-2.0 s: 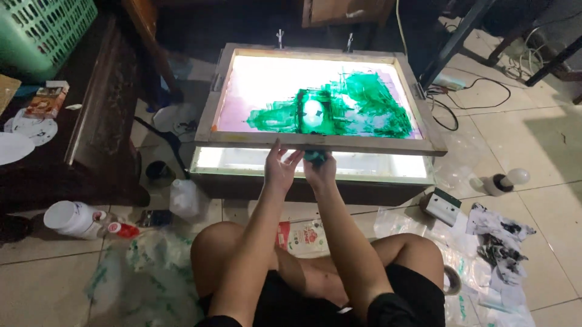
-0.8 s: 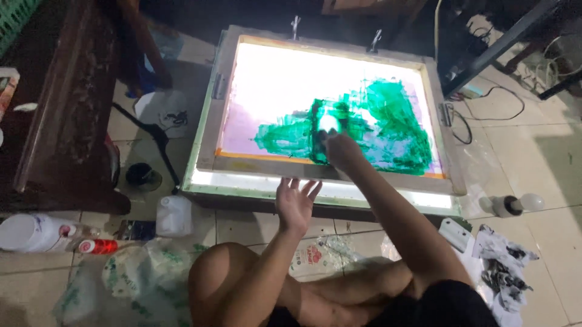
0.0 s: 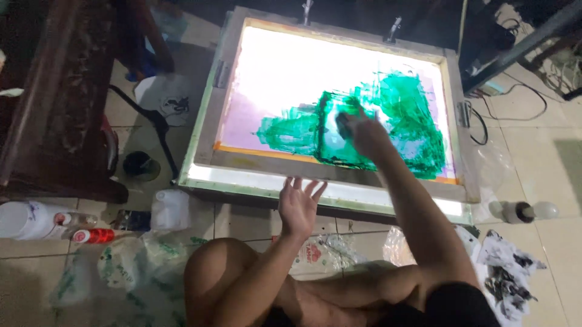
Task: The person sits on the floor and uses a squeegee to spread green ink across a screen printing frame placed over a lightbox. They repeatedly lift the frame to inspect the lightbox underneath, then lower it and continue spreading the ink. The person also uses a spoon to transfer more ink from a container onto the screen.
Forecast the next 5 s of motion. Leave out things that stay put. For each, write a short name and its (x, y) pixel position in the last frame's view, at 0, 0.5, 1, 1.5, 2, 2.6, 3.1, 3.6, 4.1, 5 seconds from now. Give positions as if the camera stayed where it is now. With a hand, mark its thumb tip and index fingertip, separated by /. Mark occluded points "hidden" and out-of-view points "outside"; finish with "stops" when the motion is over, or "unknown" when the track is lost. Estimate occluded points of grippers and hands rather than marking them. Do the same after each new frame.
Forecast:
wooden screen printing frame: (338, 100) (361, 110) (360, 108) (344, 101) (346, 103) (350, 98) (358, 97) (347, 99) (347, 106) (373, 136)
green ink-stained rag: (347, 124) (317, 151) (332, 131) (335, 141) (331, 128) (336, 126) (333, 137) (339, 120) (403, 144) (382, 244)
left hand: (287, 183)/(297, 176) (301, 179)/(298, 173) (298, 183)/(297, 174) (296, 180)/(297, 177) (295, 182)/(297, 175) (293, 185)/(294, 178) (291, 186)/(297, 179) (290, 184)/(295, 179) (295, 183)/(296, 176) (314, 174)/(296, 175)
right hand: (354, 137)/(352, 139) (311, 157)/(317, 140) (334, 143)/(331, 127) (342, 154)/(333, 145) (338, 139)/(333, 126) (338, 136)/(342, 134) (347, 144)/(346, 146) (345, 129)/(346, 135) (411, 166)/(410, 145) (387, 253)/(390, 233)

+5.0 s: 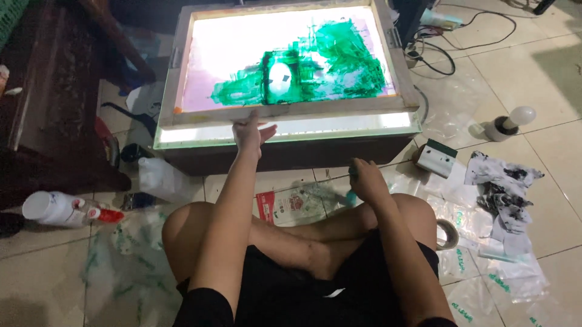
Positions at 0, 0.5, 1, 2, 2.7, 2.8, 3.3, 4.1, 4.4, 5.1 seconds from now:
wooden screen printing frame: (286, 58) (285, 60) (282, 59) (266, 85) stops
left hand: (254, 110)/(248, 121) (253, 113)/(248, 122) (246, 113)/(250, 120) (264, 184)/(268, 182) (254, 189)/(264, 187) (262, 190)/(274, 185) (401, 189)/(405, 188) (380, 177)/(387, 178) (382, 176)/(387, 178) (409, 177)/(407, 157)
right hand: (352, 179)/(352, 161) (360, 168)/(359, 168) (359, 169)/(357, 175) (298, 189)/(297, 172) (277, 188)/(274, 184) (303, 189)/(297, 180) (408, 189)/(409, 180) (427, 199)/(428, 198) (426, 190)/(432, 190) (421, 175)/(432, 167)

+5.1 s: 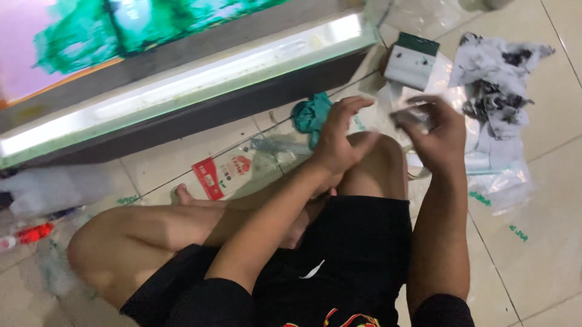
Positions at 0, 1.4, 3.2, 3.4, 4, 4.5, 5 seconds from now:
small clear plastic sheet: (411, 118) (95, 151) (168, 22) (149, 4) (168, 14) (151, 32) (127, 46)
left hand: (373, 132)/(368, 104) (94, 151)/(84, 124) (138, 25)/outside outside (165, 13)/outside (173, 39)/(152, 13) (137, 45)/(131, 19)
right hand: (392, 121)/(407, 106) (172, 101)/(165, 93) unknown

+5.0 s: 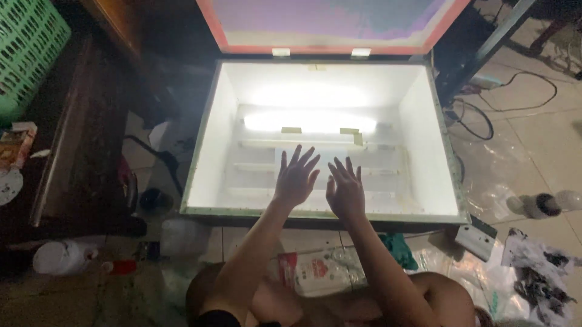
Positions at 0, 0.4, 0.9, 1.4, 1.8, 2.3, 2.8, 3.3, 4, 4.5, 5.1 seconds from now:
wooden screen printing frame: (327, 20) (327, 20) (327, 20) (327, 20) (327, 20) (327, 20) (327, 20) (327, 20) outside outside (328, 116)
small clear plastic sheet: (311, 167) (319, 149) (317, 148) (319, 147) (319, 148) (319, 147) (319, 147) (318, 145) (318, 145) (318, 145) hidden
left hand: (318, 169)/(319, 155) (311, 166)/(306, 153) (309, 166)/(305, 152) (307, 168)/(303, 151) (307, 167)/(302, 150) (307, 167)/(300, 149) (307, 167)/(299, 148) (308, 148)/(308, 128) outside outside (290, 178)/(300, 171)
right hand: (331, 177)/(327, 164) (332, 164)/(334, 150) (335, 164)/(335, 149) (335, 164)/(336, 148) (335, 164)/(339, 148) (337, 163)/(341, 146) (338, 164)/(342, 145) (340, 138)/(330, 132) outside outside (349, 182)/(349, 175)

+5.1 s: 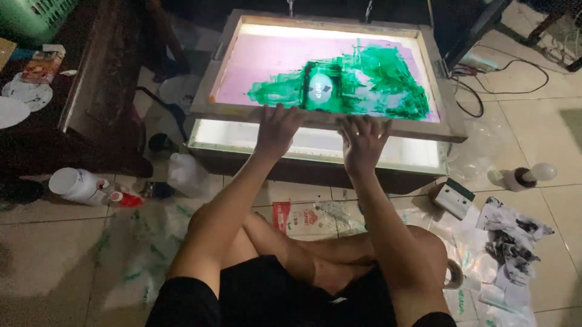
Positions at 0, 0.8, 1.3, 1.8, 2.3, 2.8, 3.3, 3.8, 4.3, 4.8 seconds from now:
wooden screen printing frame: (327, 73) (326, 92) (331, 86) stops
cup of dark green ink: (162, 145) (162, 145) (162, 145) (163, 146) (161, 143) (153, 121) (296, 121) (300, 99) (291, 86) (287, 83)
plastic spoon: hidden hidden hidden hidden hidden (161, 134) (305, 114) (308, 84) (300, 65) (302, 63)
left hand: (290, 125)/(299, 118) (290, 143)/(305, 131) (149, 152)/(146, 147) (180, 149)/(158, 152) (177, 143)/(152, 148) (176, 127)/(135, 117) (305, 138)/(283, 111) (307, 115)/(288, 88) (301, 100)/(280, 78) (294, 98)/(274, 76)
right hand: (341, 130)/(342, 121) (342, 142)/(336, 137) (349, 143)/(337, 134) (327, 137)/(333, 136) (331, 138)/(335, 134) (290, 157)/(298, 137) (312, 117)/(307, 112) (314, 85)/(306, 84) (306, 64)/(300, 65) (313, 51)/(314, 62)

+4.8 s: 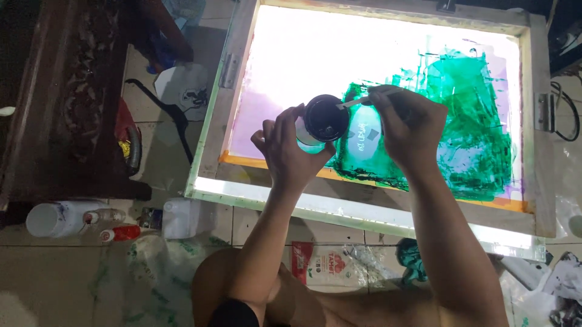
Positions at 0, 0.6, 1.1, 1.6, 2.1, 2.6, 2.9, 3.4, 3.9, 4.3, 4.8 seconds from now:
cup of dark green ink: (322, 122) (313, 115) (330, 114) (354, 97) (349, 82) (338, 84) (321, 82) (323, 83) (324, 84) (326, 85) (328, 87)
plastic spoon: (351, 104) (355, 93) (354, 107) (390, 84) (394, 64) (401, 65) (392, 83) (373, 98) (387, 103) (403, 110) (411, 112)
left hand: (330, 140)/(302, 110) (324, 133)/(292, 107) (336, 132)/(309, 105) (356, 118)/(336, 82) (351, 103)/(331, 73) (339, 105)/(318, 77) (326, 103)/(303, 76) (325, 105)/(305, 77) (325, 106)/(307, 78) stops
right hand: (371, 87)/(370, 104) (379, 78)/(374, 92) (365, 96)/(369, 114) (412, 71)/(410, 89) (428, 49)/(413, 63) (442, 49)/(427, 63) (423, 67)/(416, 73) (385, 94)/(380, 93) (404, 107)/(399, 105) (416, 114)/(412, 110) (424, 117)/(419, 114)

